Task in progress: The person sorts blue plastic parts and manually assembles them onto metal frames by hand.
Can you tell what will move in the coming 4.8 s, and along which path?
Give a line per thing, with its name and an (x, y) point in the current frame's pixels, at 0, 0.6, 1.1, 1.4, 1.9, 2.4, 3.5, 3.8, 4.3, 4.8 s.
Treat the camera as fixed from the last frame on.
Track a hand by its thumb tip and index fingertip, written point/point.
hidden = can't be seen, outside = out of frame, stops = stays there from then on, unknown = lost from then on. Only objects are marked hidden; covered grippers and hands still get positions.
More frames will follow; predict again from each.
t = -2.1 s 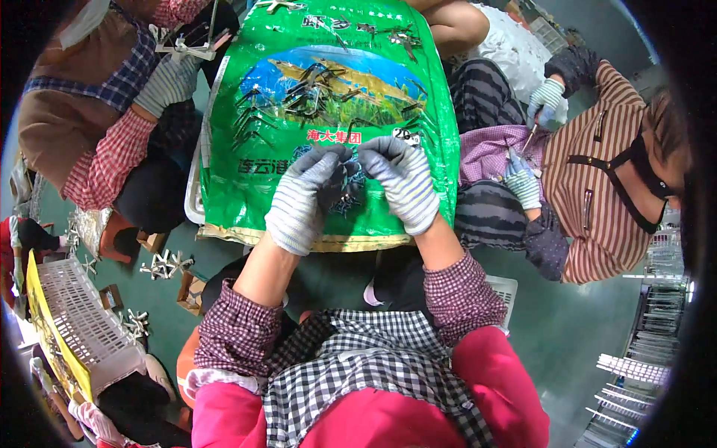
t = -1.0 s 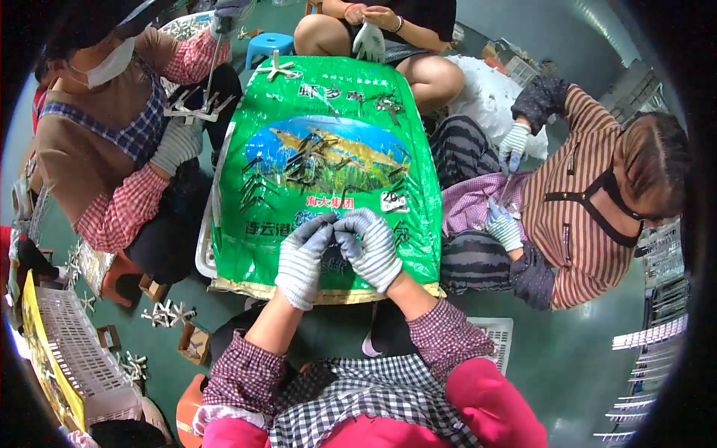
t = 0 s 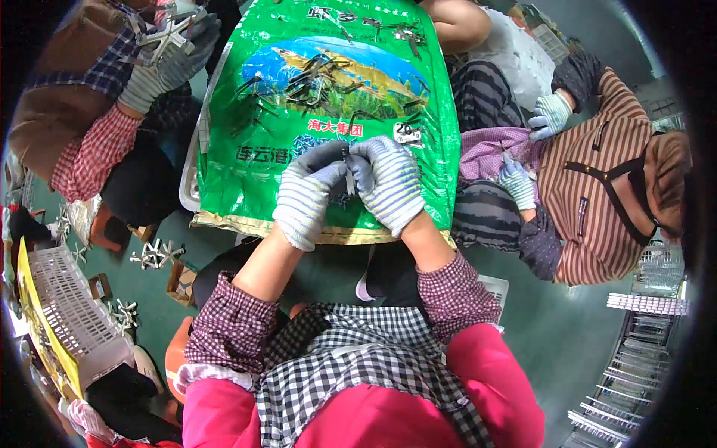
left hand: (344, 164)/(342, 145) (349, 166)/(344, 145) (347, 164)/(343, 144) (347, 163)/(344, 145) (350, 167)/(347, 147) (344, 170)/(343, 150) (344, 175)/(345, 147) (351, 178)/(348, 141) (351, 184)/(333, 132) (347, 180)/(333, 130)

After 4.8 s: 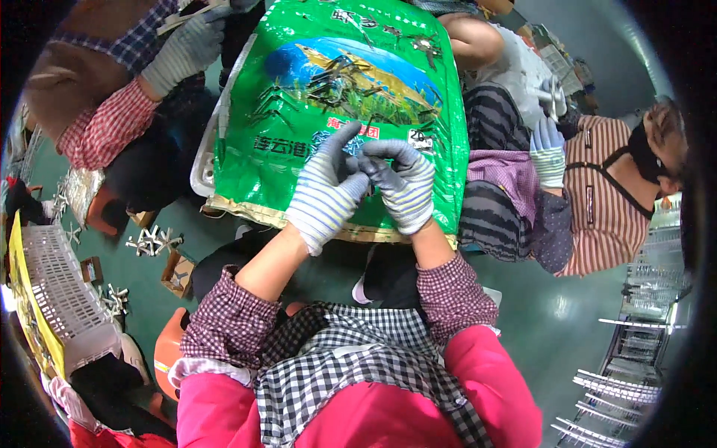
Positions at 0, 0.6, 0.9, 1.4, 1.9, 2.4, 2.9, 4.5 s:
dark metal hinged link: (367, 170) (325, 81) (275, 68) (271, 80) stops
dark metal hinged link: hidden hidden hidden hidden hidden (362, 77) (354, 114) (334, 164)
left hand: (367, 176)/(357, 127) (363, 175)/(350, 144) (366, 180)/(357, 173) (381, 198)/(367, 196) (391, 192)/(376, 191) (392, 190)/(378, 189) (359, 124)/(355, 120) (332, 142)/(334, 130)
right hand: (366, 161)/(366, 149) (344, 80)/(342, 69) (291, 66)/(292, 59) (341, 61)/(343, 55) (359, 93)/(364, 84) (369, 82)/(369, 74) (360, 119)/(355, 94) (372, 190)/(379, 185)

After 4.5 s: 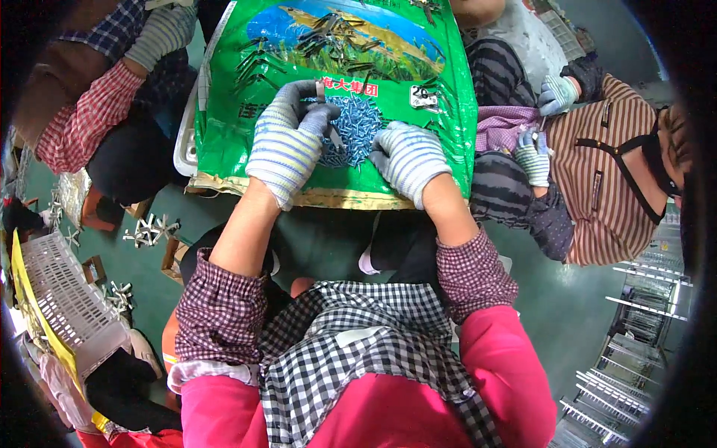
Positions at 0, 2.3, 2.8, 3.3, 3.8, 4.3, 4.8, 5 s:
dark metal hinged link: (330, 129) (352, 139) (354, 129) (358, 119) (335, 62) (302, 47) (265, 38) (264, 41)
left hand: (327, 105)/(328, 92) (351, 126)/(351, 109) (351, 113)/(352, 100) (354, 112)/(357, 99) (340, 115)/(313, 72) (370, 153)/(373, 121) (366, 159)/(372, 132) (373, 158)/(378, 132)
right hand: (375, 156)/(383, 150) (354, 133)/(355, 121) (358, 122)/(358, 110) (360, 114)/(360, 99) (344, 56)/(339, 46) (310, 42)/(306, 33) (272, 31)/(275, 24) (319, 7)/outside

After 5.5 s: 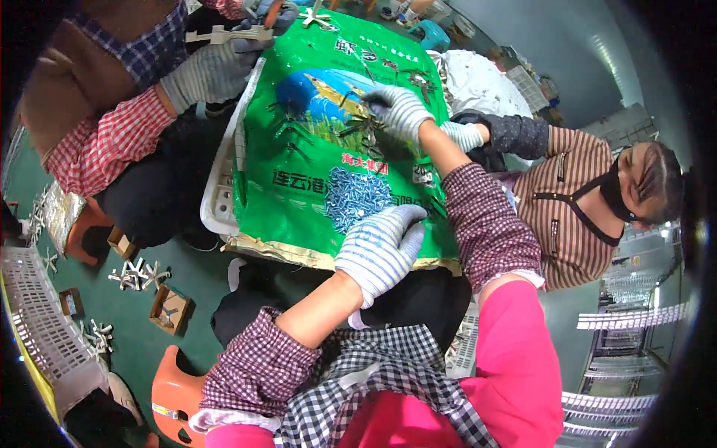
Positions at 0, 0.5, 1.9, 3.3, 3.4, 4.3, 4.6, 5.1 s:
dark metal hinged link: hidden (387, 140) (357, 199) (366, 200) (367, 201) (366, 197) (374, 200) (391, 202)
left hand: (421, 229)/(418, 212) (421, 240)/(416, 225) (348, 174)/(348, 166) (354, 178)/(357, 170) (356, 179)/(357, 170) (361, 198)/(362, 175) (370, 202)/(371, 181) (384, 193)/(385, 179)
right hand: (373, 107)/(365, 99) (391, 144)/(395, 140) (385, 186)/(389, 178) (373, 195)/(371, 185) (370, 193)/(368, 182) (361, 197)/(367, 181) (366, 190)/(371, 173) (390, 194)/(388, 182)

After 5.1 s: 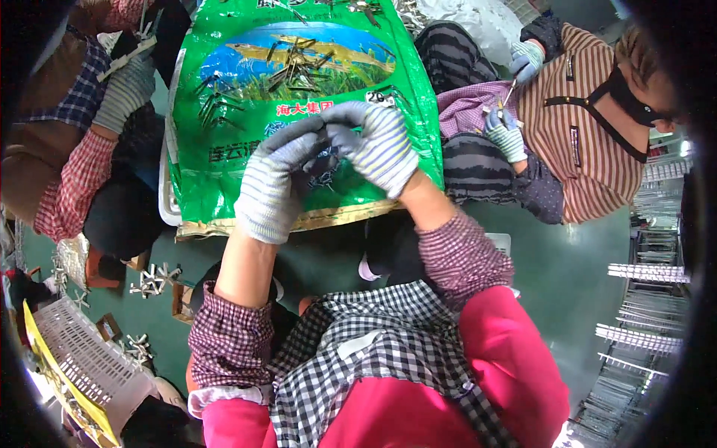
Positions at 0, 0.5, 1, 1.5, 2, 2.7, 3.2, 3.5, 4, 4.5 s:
dark metal hinged link: (325, 143) (384, 73) (379, 66) hidden hidden hidden hidden hidden hidden hidden
dark metal hinged link: hidden hidden hidden hidden (297, 71) (281, 83) (266, 80) (270, 78) (256, 92) (270, 124)
left hand: (311, 137)/(317, 119) (286, 123)/(297, 114) (275, 118)/(284, 110) (312, 124)/(318, 115) (316, 126)/(321, 118) (267, 99)/(251, 92) (256, 91)/(248, 75) (257, 96)/(252, 81) (249, 95)/(252, 88) (257, 111)/(263, 101)
right hand: (329, 134)/(324, 121) (391, 71)/(392, 65) (408, 107)/(404, 98) (315, 70)/(316, 66) (308, 86)/(310, 79) (298, 87)/(291, 78) (280, 91)/(282, 86) (290, 75)/(290, 69) (319, 133)/(315, 120) (309, 129)/(312, 120)

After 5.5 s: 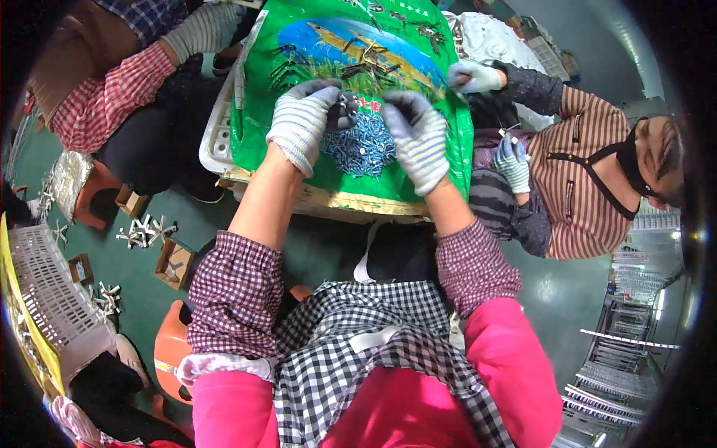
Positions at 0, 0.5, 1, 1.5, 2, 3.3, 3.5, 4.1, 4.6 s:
dark metal hinged link: (345, 109) (335, 104) (345, 107) (352, 118) (358, 117) (371, 124) (372, 116) (289, 50) hidden
left hand: (338, 87)/(340, 84) (323, 86)/(328, 79) (332, 90)/(335, 83) (341, 103)/(347, 99) (349, 101)/(354, 96) (366, 126)/(369, 110) (372, 129)/(369, 100) (391, 143)/(392, 120) (408, 168)/(411, 154)
right hand: (382, 108)/(384, 99) (330, 104)/(339, 97) (349, 107)/(352, 98) (352, 116)/(353, 110) (357, 111)/(359, 110) (364, 122)/(360, 114) (381, 111)/(378, 104) (293, 51)/(295, 44) (340, 76)/(334, 70)

